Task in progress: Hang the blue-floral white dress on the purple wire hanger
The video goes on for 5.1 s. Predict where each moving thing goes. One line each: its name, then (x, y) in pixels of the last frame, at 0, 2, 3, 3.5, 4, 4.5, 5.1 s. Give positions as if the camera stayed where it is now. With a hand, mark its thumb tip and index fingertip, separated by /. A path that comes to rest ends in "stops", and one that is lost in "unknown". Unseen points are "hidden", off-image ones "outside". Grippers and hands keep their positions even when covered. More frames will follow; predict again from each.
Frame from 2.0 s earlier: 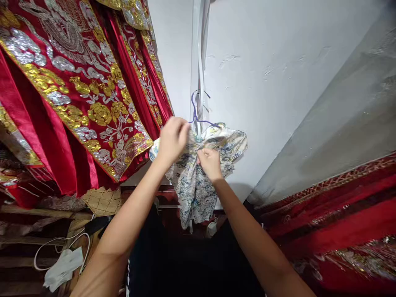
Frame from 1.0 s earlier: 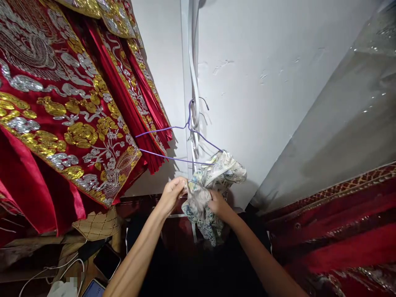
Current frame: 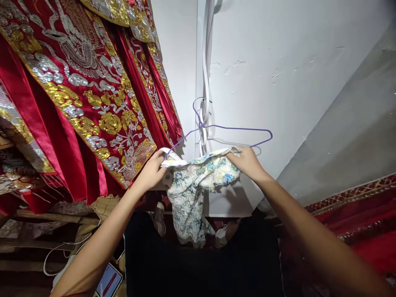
blue-floral white dress: (195, 188) (189, 183) (190, 187) (206, 179) (207, 183) (204, 186) (191, 181)
purple wire hanger: (213, 140) (216, 130) (193, 145) stops
left hand: (168, 167)/(168, 170) (158, 147)/(170, 154) (166, 204)/(159, 198) (205, 217)/(208, 217) (203, 217)/(203, 224) (199, 164)/(198, 151) (136, 155)/(142, 159)
right hand: (227, 154)/(235, 160) (238, 157)/(254, 128) (201, 206)/(205, 218) (207, 208)/(208, 220) (210, 159)/(209, 162) (216, 143)/(211, 148) (205, 188)/(206, 199)

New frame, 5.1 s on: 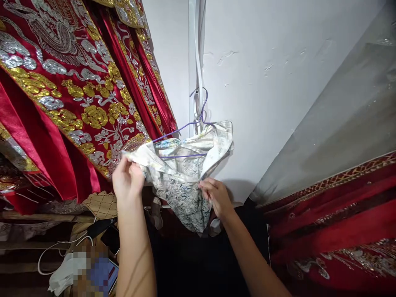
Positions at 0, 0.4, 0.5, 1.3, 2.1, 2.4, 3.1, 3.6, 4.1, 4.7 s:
blue-floral white dress: (186, 175) (206, 189) (204, 195) (185, 196) (203, 182) (216, 180) (207, 243) (158, 205) (195, 176) (190, 180)
purple wire hanger: (189, 139) (189, 139) (189, 139) (189, 139) (217, 137) (212, 131) (195, 174) (162, 160) (197, 129) (186, 137)
left hand: (128, 150)/(135, 154) (172, 179)/(175, 180) (179, 180)/(183, 181) (168, 191)/(160, 196) (172, 142)/(183, 135) (168, 133)/(165, 128) (204, 161)/(198, 165) (139, 121)/(163, 140) unknown
right hand: (199, 181)/(200, 191) (224, 204)/(225, 215) (217, 205)/(218, 215) (207, 155)/(200, 153) unknown

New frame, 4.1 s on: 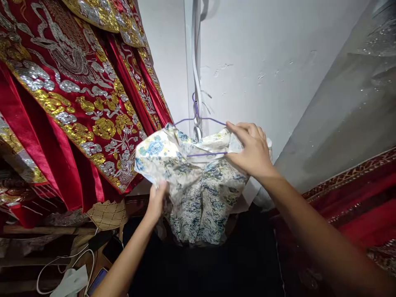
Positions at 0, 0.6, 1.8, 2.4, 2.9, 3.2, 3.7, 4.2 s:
blue-floral white dress: (197, 181) (192, 186) (198, 175) (189, 177) (205, 190) (210, 219) (205, 206) (196, 202)
purple wire hanger: (198, 136) (188, 144) stops
right hand: (228, 149)/(224, 123) (213, 184)/(211, 187) (197, 146)/(195, 152) (198, 178)/(198, 187) (215, 201)/(214, 212) (214, 185)/(198, 196) (206, 167)/(200, 159) (216, 163)/(214, 167)

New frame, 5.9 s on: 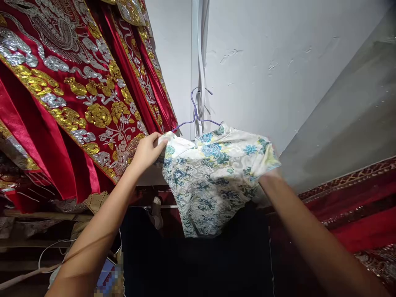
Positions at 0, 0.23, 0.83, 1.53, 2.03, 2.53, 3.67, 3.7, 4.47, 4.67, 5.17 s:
blue-floral white dress: (210, 175) (215, 169) (141, 220) (192, 179) (193, 182) (201, 176) (201, 174) (203, 174) (196, 224) (192, 217) (194, 199)
purple wire hanger: (201, 128) (195, 118) (146, 184) (205, 140) stops
left hand: (167, 142)/(166, 142) (166, 136)/(165, 136) (176, 132)/(194, 144) (186, 202)/(182, 187) (187, 206)/(175, 193) (204, 208)/(206, 213) (150, 174)/(155, 175) (150, 174)/(155, 175) (192, 194)/(196, 187) (179, 193)/(189, 199) (170, 196)/(161, 207)
right hand: (270, 138)/(251, 144) (294, 118)/(273, 122) (198, 180)/(194, 147) (234, 163)/(242, 132) (204, 201)/(205, 214) (210, 167)/(207, 174) (205, 182)/(202, 191) (207, 183)/(202, 192) (191, 210)/(181, 207) (195, 196)/(189, 190) (218, 161)/(220, 165)

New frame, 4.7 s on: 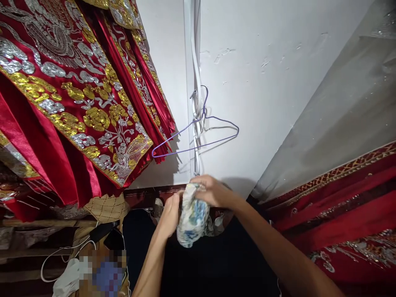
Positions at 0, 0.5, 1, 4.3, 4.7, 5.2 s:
blue-floral white dress: (194, 214) (196, 197) (198, 191) (189, 177) (185, 180) (188, 179)
purple wire hanger: (199, 134) (199, 134) (214, 140) (199, 133) stops
left hand: (180, 192)/(191, 197) (171, 196)/(163, 206) (170, 148)/(172, 147) (182, 198)/(179, 190) (193, 205)/(186, 194) (171, 203)/(160, 199)
right hand: (196, 193)/(190, 187) (217, 158)/(219, 162) (223, 170)/(219, 172) (224, 148)/(233, 120) (214, 189)/(209, 200) (207, 196)/(215, 210)

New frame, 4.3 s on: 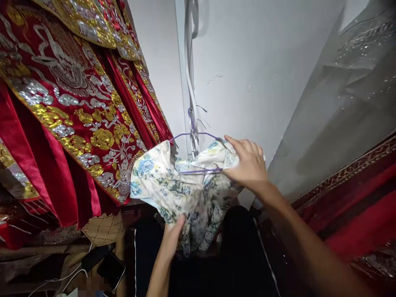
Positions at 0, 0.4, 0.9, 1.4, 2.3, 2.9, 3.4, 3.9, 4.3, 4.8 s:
blue-floral white dress: (189, 191) (184, 194) (188, 193) (198, 182) (192, 184) (189, 184) (201, 190) (198, 222) (208, 216) (191, 207)
left hand: (183, 213)/(179, 205) (194, 220)/(186, 209) (172, 220)/(160, 216) (209, 214)/(210, 214) (209, 207)/(209, 208) (144, 151)/(145, 150) (158, 198)/(160, 200) (219, 225)/(221, 212) (194, 212)/(190, 221) unknown
right hand: (221, 161)/(226, 136) (215, 203)/(210, 214) (208, 210)/(217, 225) (211, 212)/(215, 223) (199, 147)/(199, 154) (194, 178)/(199, 187) (207, 206)/(210, 218) (218, 195)/(199, 210) (205, 186)/(199, 180) (219, 177)/(207, 175)

